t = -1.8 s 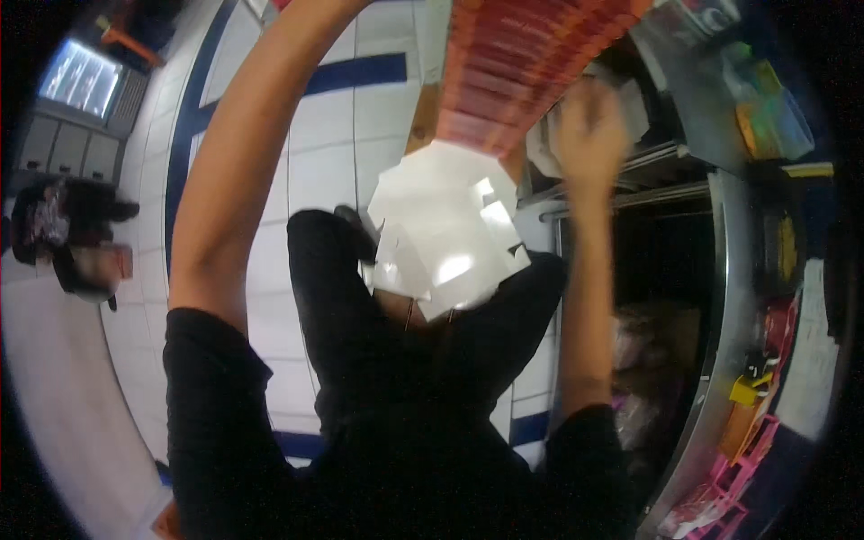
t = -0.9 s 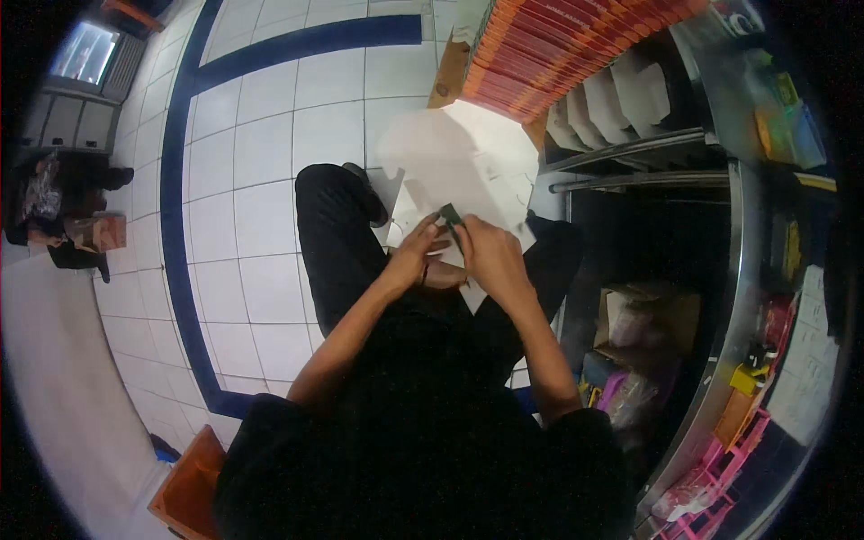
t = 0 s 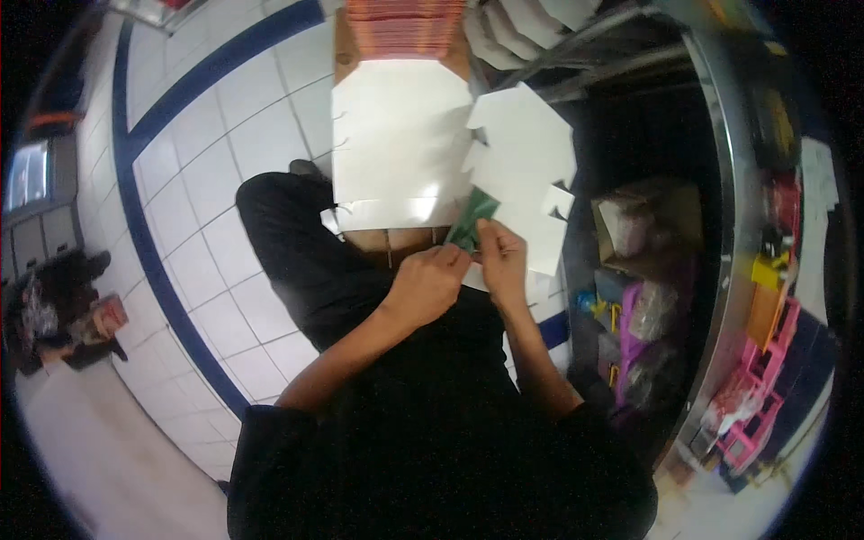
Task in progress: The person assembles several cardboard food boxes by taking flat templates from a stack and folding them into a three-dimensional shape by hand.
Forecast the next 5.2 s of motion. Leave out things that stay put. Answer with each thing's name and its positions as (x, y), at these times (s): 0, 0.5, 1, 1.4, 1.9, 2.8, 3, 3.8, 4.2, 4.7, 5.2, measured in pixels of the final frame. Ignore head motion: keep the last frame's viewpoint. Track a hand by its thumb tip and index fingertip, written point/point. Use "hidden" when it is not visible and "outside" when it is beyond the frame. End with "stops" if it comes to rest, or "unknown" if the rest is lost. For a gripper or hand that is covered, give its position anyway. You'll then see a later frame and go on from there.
red and white cardboard food box: (520, 182) (484, 172) (513, 224) (453, 227) (461, 249) (448, 263) (436, 262) hidden hidden hidden hidden
left hand: (454, 267)/(456, 265) (432, 176)/(430, 190) (443, 231)/(437, 214) (391, 190)/(392, 208) (389, 325)/(392, 318) (402, 310)/(397, 307) (385, 296)/(379, 296) (264, 123)/(269, 83) unknown
right hand: (479, 223)/(469, 230) (453, 255)/(445, 241) (453, 236)/(451, 227) (481, 302)/(474, 259) (456, 322)/(464, 308) (441, 320)/(446, 316) (459, 310)/(462, 303) (509, 9)/outside unknown

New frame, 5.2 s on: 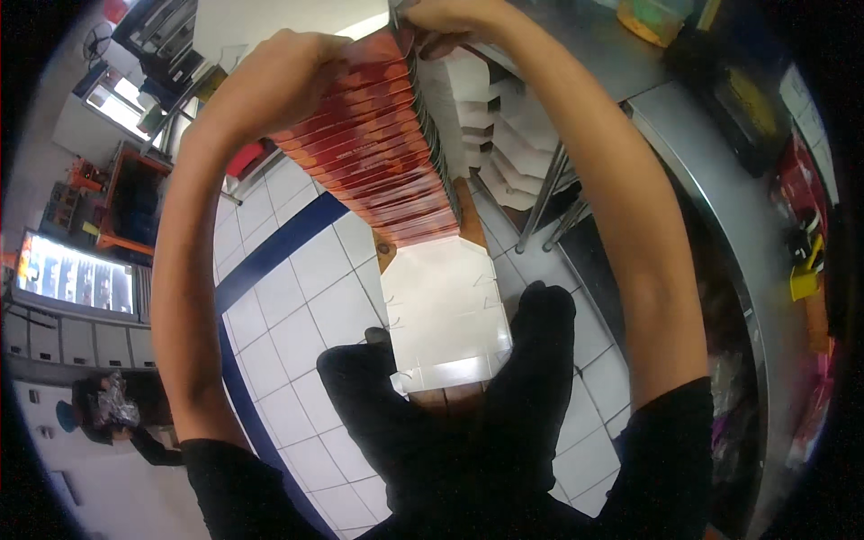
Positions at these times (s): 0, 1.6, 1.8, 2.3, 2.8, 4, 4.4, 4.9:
stack of flat red and white box templates: (445, 313) (445, 313) (445, 313) (443, 317) (447, 324) (449, 337) (431, 357) (447, 364)
left hand: (331, 67)/(346, 52) (268, 173)/(263, 165) (356, 285)/(343, 280) (417, 354)/(400, 348) (407, 368)/(402, 354) (390, 355)/(382, 340) (395, 363)/(393, 353) (388, 360)/(379, 352)
right hand: (406, 26)/(412, 27) (481, 92)/(477, 100) (504, 264)/(518, 266) (499, 329)/(512, 325) (515, 344)/(517, 334) (517, 337)/(521, 324) (513, 341)/(515, 326) (500, 349)/(506, 337)

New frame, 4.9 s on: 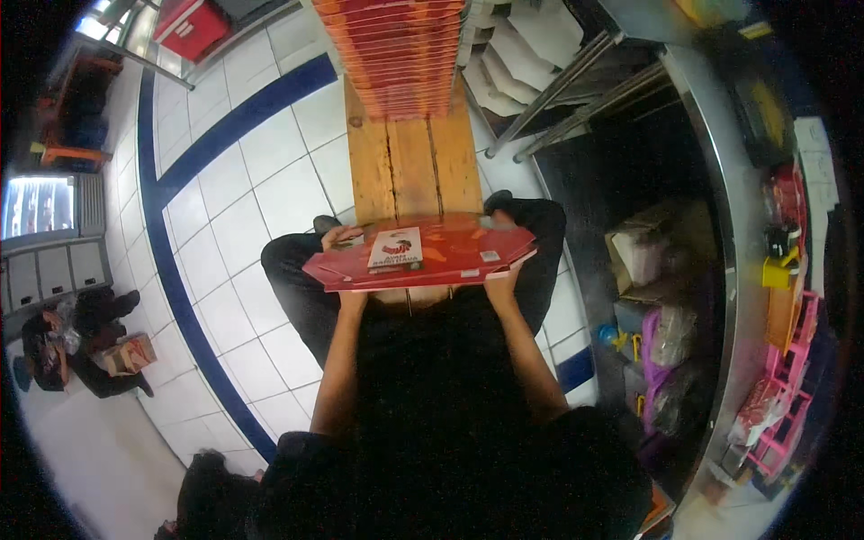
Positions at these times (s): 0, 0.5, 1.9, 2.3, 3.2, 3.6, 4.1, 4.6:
stack of flat red and white box templates: (421, 254) (469, 306) (472, 306) (472, 310) (469, 304) (477, 309) stops
left hand: (353, 244)/(343, 234) (402, 309)/(388, 287) (387, 366)/(406, 337) (355, 302)/(371, 295) (323, 287)/(331, 279) (388, 345)/(410, 329) (394, 350)/(411, 338) (366, 315)/(379, 316)

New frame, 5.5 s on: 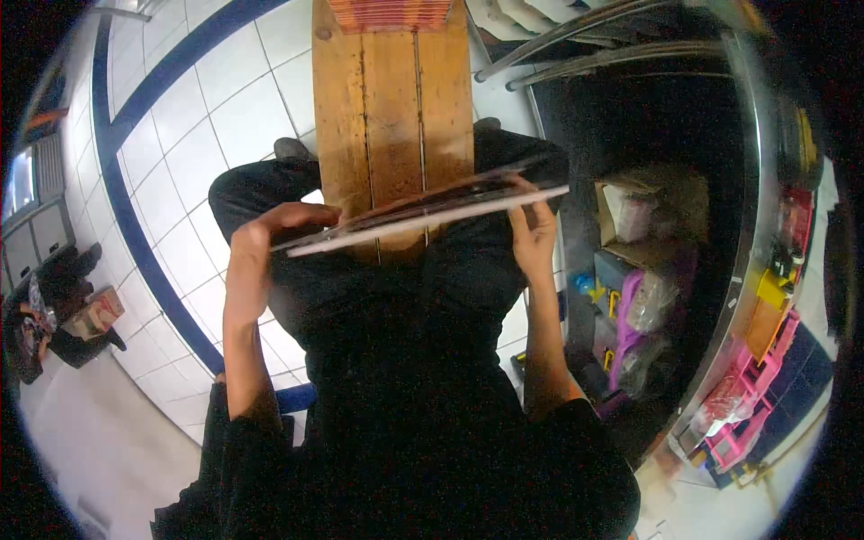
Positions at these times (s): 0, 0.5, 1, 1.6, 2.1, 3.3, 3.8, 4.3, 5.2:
stack of flat red and white box templates: (421, 216) (446, 285) (455, 290) (446, 298) (446, 292) (443, 277) (452, 268) (443, 251) (489, 234)
left hand: (258, 227)/(320, 217) (389, 362)/(399, 276) (444, 383)/(449, 290) (553, 275)/(546, 231) (537, 205)/(525, 208) (386, 382)/(382, 304) (417, 364)/(420, 309) (356, 318)/(377, 279) (449, 187)/(450, 180)
right hand: (509, 203)/(513, 181) (525, 212)/(509, 197) (527, 212)/(506, 197) (522, 214)/(505, 210) (504, 218)/(506, 215) (490, 219)/(500, 209) (490, 214)/(507, 189) (497, 208)/(500, 188) (555, 257)/(548, 252)

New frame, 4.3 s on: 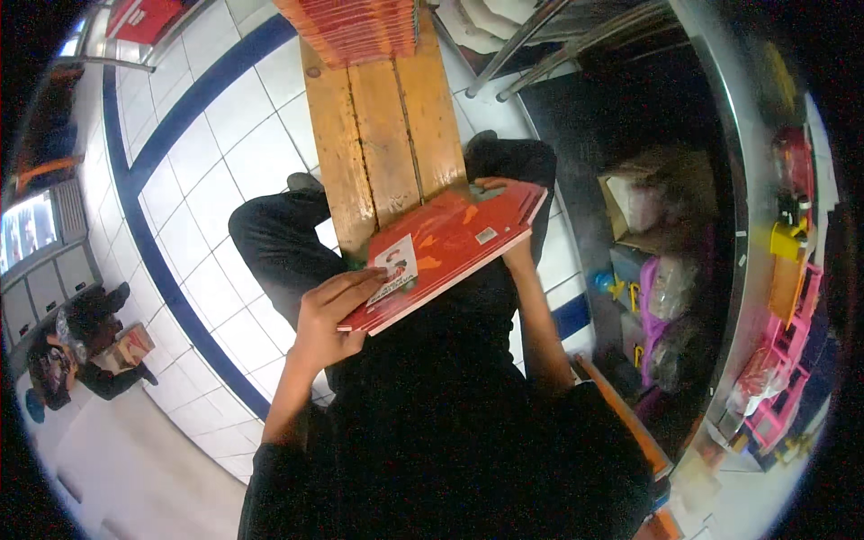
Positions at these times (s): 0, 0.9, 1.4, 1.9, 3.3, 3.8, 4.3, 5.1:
stack of flat red and white box templates: (439, 250) (490, 235) (486, 238) (483, 239) (502, 190) (508, 188) (507, 228) (492, 228)
left hand: (363, 316)/(378, 278) (443, 193)/(445, 189) (430, 200)/(436, 191) (423, 214)/(434, 188) (456, 189)/(446, 169) (453, 218)/(455, 197) (436, 269)/(435, 256) (456, 149)/(466, 138)
right hand: (488, 206)/(489, 187) (559, 250)/(552, 247) (559, 247)/(551, 244) (556, 257)/(555, 239) (541, 228)/(540, 224) (563, 225)/(566, 200) (499, 302)/(495, 287) (507, 175)/(512, 141)

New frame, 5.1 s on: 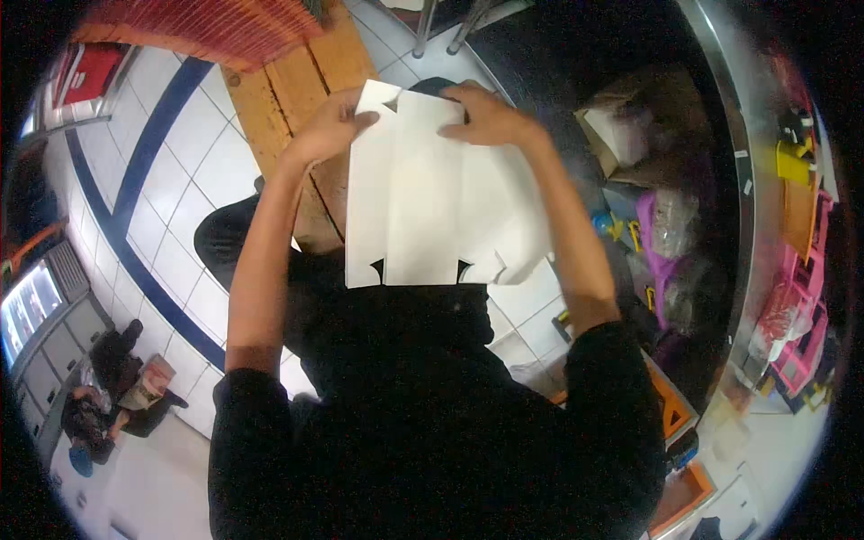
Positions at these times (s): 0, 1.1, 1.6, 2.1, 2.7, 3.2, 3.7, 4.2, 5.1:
stack of flat red and white box templates: (439, 192) (440, 230) (439, 225) (440, 207) (429, 179) (436, 160) (435, 165) (461, 154) (423, 156)
left hand: (377, 118)/(387, 103) (405, 152)/(413, 136) (407, 159)/(416, 154) (389, 239)/(376, 224) (401, 204)/(391, 194) (400, 218)/(385, 202) (400, 253)/(401, 247) (399, 220)/(412, 210) (369, 111)/(361, 92)
right hand: (442, 130)/(441, 92) (459, 171)/(455, 161) (478, 165)/(489, 157) (488, 157)/(500, 135) (462, 272)/(437, 240) (464, 230)/(453, 217) (461, 222)/(456, 216) (515, 247)/(501, 215) (488, 189)/(481, 180)

